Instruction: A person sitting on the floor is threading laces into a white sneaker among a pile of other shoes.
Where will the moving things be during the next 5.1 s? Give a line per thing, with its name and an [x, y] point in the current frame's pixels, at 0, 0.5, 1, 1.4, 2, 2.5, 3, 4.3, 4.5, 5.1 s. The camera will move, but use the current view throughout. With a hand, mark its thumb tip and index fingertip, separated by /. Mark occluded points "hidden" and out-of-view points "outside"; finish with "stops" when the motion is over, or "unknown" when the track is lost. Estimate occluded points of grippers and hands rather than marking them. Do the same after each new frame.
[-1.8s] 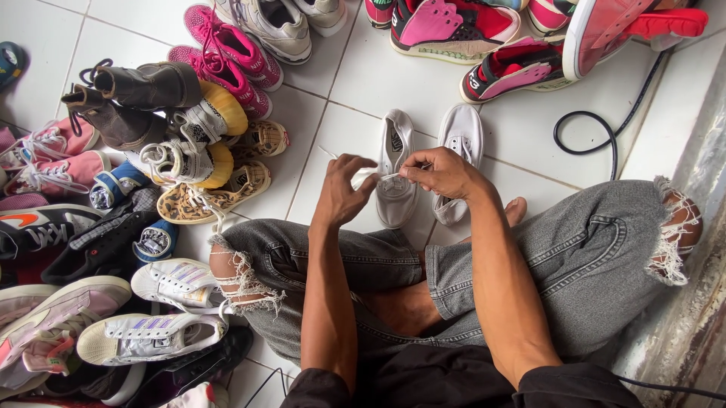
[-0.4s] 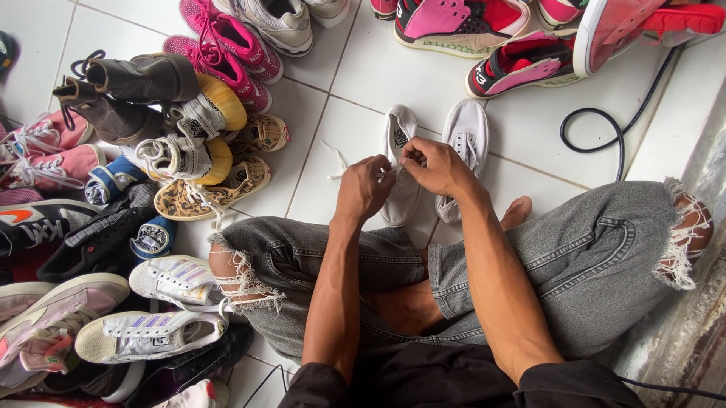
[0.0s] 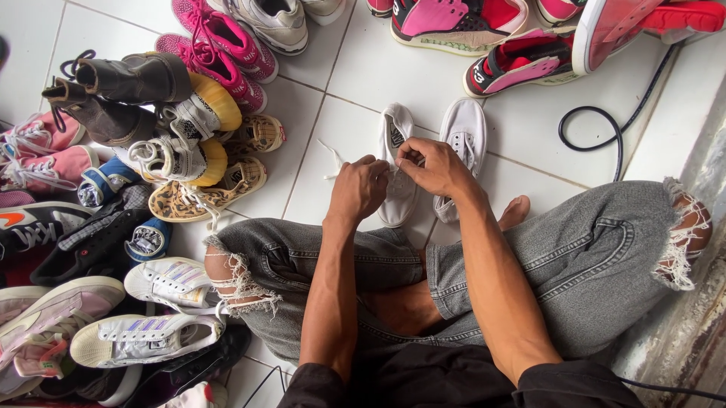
left hand: [385, 173]/[388, 175] [386, 170]/[388, 174] [383, 172]/[387, 171] [393, 174]/[395, 168] [392, 170]/[394, 167] [377, 171]/[379, 164] [346, 149]/[346, 142] [370, 179]/[382, 153] [375, 181]/[382, 154] [379, 172]/[383, 147]
right hand: [401, 163]/[401, 160] [399, 161]/[396, 159] [406, 157]/[402, 156] [406, 158]/[401, 156] [408, 170]/[412, 170] [418, 166]/[426, 174] [428, 155]/[429, 163] [416, 168]/[425, 176] [418, 168]/[429, 174] [408, 174]/[411, 168]

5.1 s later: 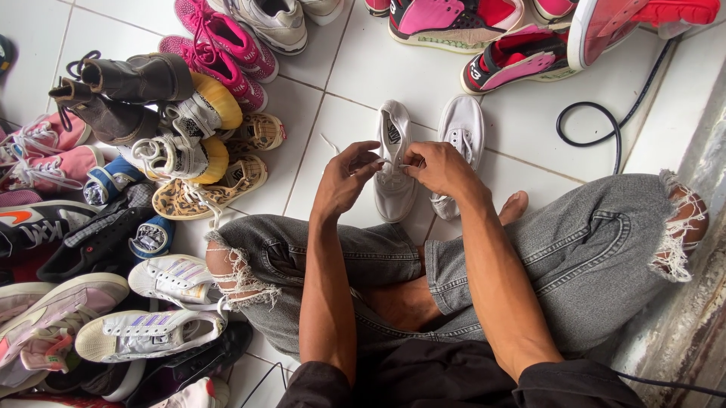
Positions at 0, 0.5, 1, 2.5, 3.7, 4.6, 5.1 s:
left hand: [377, 168]/[381, 144] [369, 163]/[373, 141] [378, 166]/[379, 149] [379, 173]/[378, 169] [396, 164]/[397, 157] [366, 142]/[369, 136] [395, 157]/[392, 146]
right hand: [406, 171]/[409, 165] [404, 171]/[409, 168] [410, 174]/[415, 174] [405, 168]/[410, 168] [410, 161]/[400, 147] [390, 162]/[389, 152] [393, 165]/[390, 160]

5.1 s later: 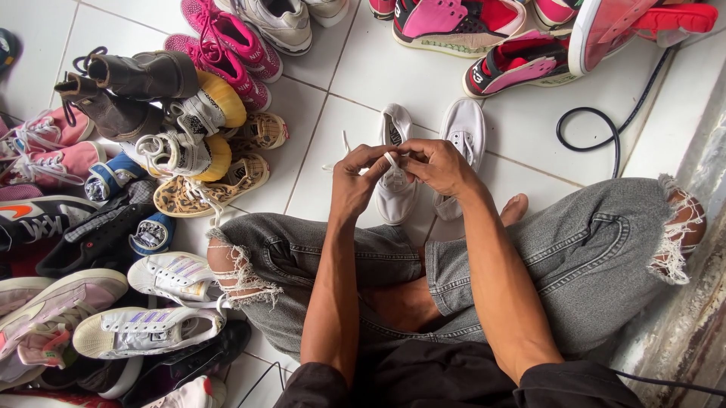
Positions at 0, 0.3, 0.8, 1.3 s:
left hand: [398, 157]/[396, 146] [370, 144]/[374, 146] [413, 169]/[410, 175] [382, 149]/[386, 142]
right hand: [396, 164]/[393, 159] [421, 178]/[421, 181] [401, 154]/[393, 153] [422, 129]/[423, 120]

